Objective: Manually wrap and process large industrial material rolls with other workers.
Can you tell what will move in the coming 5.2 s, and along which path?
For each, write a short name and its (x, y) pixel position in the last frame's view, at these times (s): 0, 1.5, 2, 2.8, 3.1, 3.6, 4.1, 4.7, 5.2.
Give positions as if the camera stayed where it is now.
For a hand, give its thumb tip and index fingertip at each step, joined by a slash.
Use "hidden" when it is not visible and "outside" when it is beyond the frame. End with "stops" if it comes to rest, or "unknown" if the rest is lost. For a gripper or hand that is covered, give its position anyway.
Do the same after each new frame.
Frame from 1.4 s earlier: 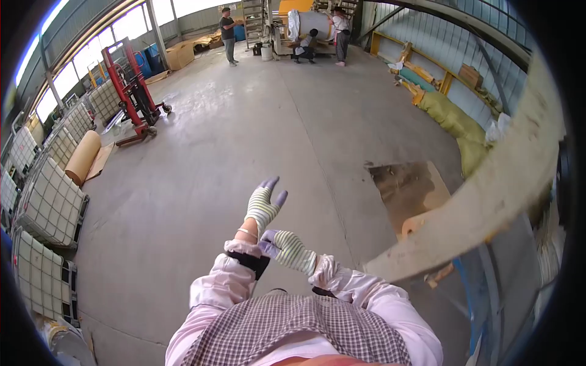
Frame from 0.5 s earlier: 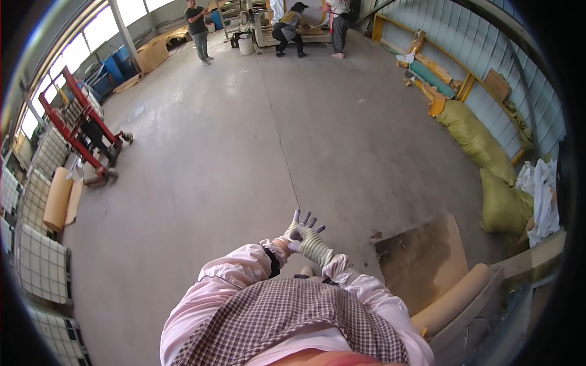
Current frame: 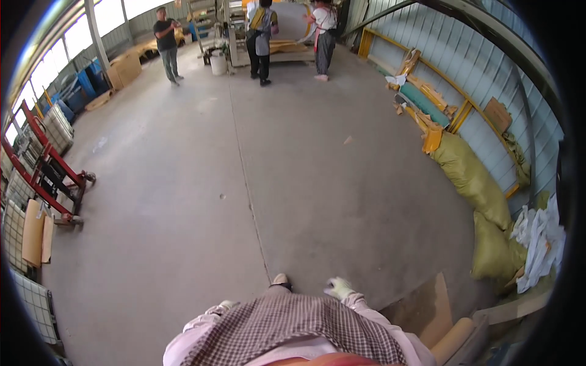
left hand: (241, 303)/(235, 305) (314, 97)/(312, 101) (326, 86)/(323, 91) (336, 67)/(334, 70) (340, 59)/(339, 61) (340, 43)/(338, 45) (337, 36)/(335, 37) (331, 37)/(329, 38) (316, 24)/(315, 24)
right hand: (324, 291)/(328, 283) (365, 133)/(366, 137) (370, 104)/(370, 106) (366, 71)/(367, 73) (360, 58)/(359, 59) (342, 38)/(341, 39) (330, 22)/(328, 23) (319, 20)/(317, 22) (321, 16)/(320, 18)

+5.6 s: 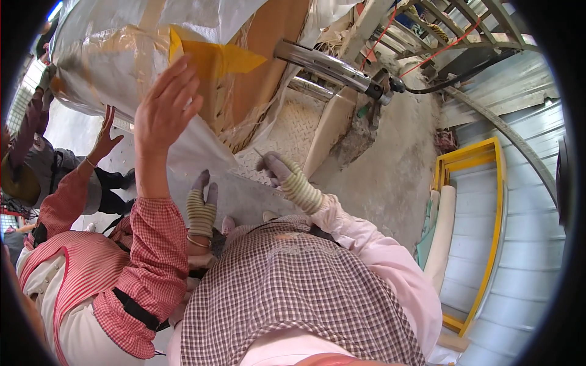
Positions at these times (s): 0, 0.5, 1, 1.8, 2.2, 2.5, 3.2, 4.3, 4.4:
large brown paper roll: (197, 59) (197, 59) (197, 59) (190, 37) (206, 23) (211, 18) (231, 19) (199, 15) (197, 14)
small utility knife: (261, 156) hidden hidden (132, 10) outside outside outside outside outside
white plastic wrapping sheet: (137, 64) (147, 89) (149, 110) (122, 138) (133, 102) (145, 95) (171, 108) (141, 126) (141, 124)
left hand: (210, 188)/(202, 176) (197, 153)/(178, 147) (195, 146)/(152, 149) (178, 119)/(165, 113) (179, 97)/(164, 90) (176, 108)/(156, 106) (186, 139)/(164, 141) (194, 155)/(168, 140) (193, 156)/(167, 141)
right hand: (266, 156)/(258, 166) (336, 87)/(337, 81) (340, 63)/(339, 61) outside outside (191, 2)/outside (185, 17)/(185, 15) outside outside

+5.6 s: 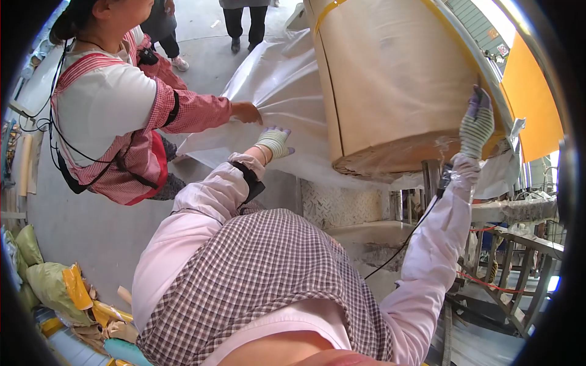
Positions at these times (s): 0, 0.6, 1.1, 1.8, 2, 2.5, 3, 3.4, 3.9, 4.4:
large brown paper roll: (403, 87) (396, 81) (394, 75) (398, 86) (404, 99) (406, 103) (436, 101) (455, 105) (460, 108) (459, 125)
small utility knife: (478, 83) (487, 85) (495, 87) (488, 87) hidden hidden hidden (469, 106) (467, 101) (464, 100)
white plastic wrapping sheet: (279, 105) (245, 95) stops
brown kraft paper wrapper: (389, 78) (387, 72) (379, 64) (356, 63) (337, 61) (262, 58) (300, 52) (282, 68) (342, 49) (333, 70)
left hand: (292, 151)/(287, 132) (303, 147)/(299, 125) (307, 153)/(307, 130) (329, 159)/(308, 110) (341, 157)/(315, 109) (292, 115)/(270, 103) (313, 79)/(308, 74) (331, 113)/(322, 112) (405, 145)/(391, 111) (422, 144)/(422, 125)
right hand: (475, 96)/(476, 89) (455, 101)/(457, 92) (492, 100)/(492, 94) (479, 94)/(477, 88) (463, 94)/(464, 88) (435, 103)/(438, 96) (482, 98)/(483, 93) (466, 108)/(469, 102) stops

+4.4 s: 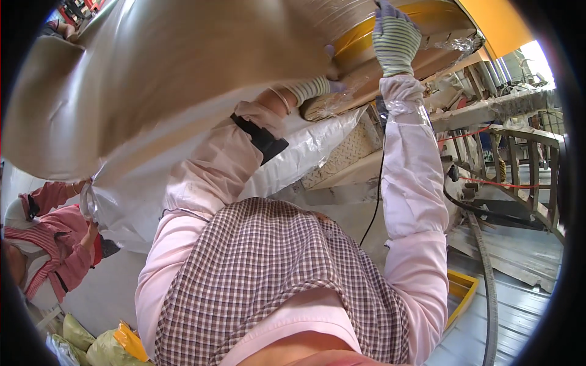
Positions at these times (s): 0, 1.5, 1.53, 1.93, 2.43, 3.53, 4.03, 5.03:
large brown paper roll: (385, 41) (358, 33) (358, 33) (363, 37) (365, 24) (371, 64) (355, 65) (341, 56)
small utility knife: (377, 5) hidden hidden outside outside hidden hidden hidden
brown kraft paper wrapper: (174, 73) (185, 50) (189, 49) (210, 45) (142, 156) stops
left hand: (339, 90)/(330, 64) (289, 133)/(284, 115) (289, 132)/(285, 115) (297, 97)/(277, 67) (339, 90)/(326, 46) (431, 36)/(437, 9) (351, 73)/(366, 30) (345, 85)/(342, 41)
right hand: (379, 14)/(384, 7) outside outside (419, 2)/outside (454, 3)/outside outside outside outside

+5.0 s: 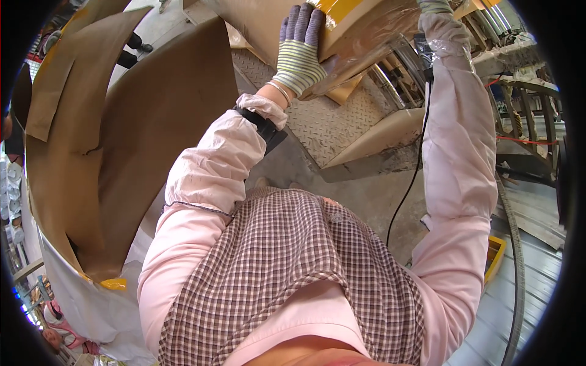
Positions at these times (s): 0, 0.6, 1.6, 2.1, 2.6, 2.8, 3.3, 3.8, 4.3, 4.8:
large brown paper roll: (325, 27) (321, 27) (323, 0) (329, 6) (320, 10) (321, 10) (325, 16) (317, 10) (322, 6) (312, 9)
small utility knife: hidden hidden hidden hidden outside outside outside outside outside (331, 32)
left hand: (337, 57)/(321, 11) (342, 46)/(327, 3) (338, 57)/(310, 16) (315, 96)/(283, 68) (318, 87)/(291, 61) (316, 86)/(290, 61) (305, 106)/(293, 86) (315, 96)/(314, 76) (332, 73)/(294, 38) (348, 58)/(308, 21)
right hand: outside outside outside outside outside outside outside outside outside (340, 40)/(349, 41)

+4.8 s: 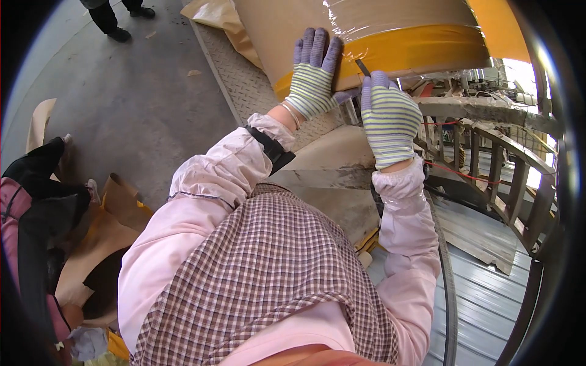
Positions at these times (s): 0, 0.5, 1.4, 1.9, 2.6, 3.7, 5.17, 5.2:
large brown paper roll: (362, 37) (362, 37) (359, 15) (346, 24) outside (349, 41) outside outside
small utility knife: (363, 68) (393, 76) hidden hidden (449, 19) (482, 29) hidden hidden
cardboard edge strip with yellow tape: (403, 53) (403, 53) (439, 67) (385, 74) (415, 66) (182, 144) (222, 126) (223, 125)
left hand: (355, 91)/(337, 40) (376, 85)/(364, 33) (412, 77)/(406, 68) (296, 41)/outside (388, 103)/(378, 75) (128, 168)/(113, 148) (115, 167)/(119, 155) (114, 168)/(118, 155)
right hand: (369, 80)/(376, 84) (403, 85)/(408, 83) (465, 31)/(462, 30) (464, 27)/(463, 28) (447, 26)/(447, 27) (481, 32)/(485, 33) (477, 40)/(479, 41) (474, 41)/(477, 40)

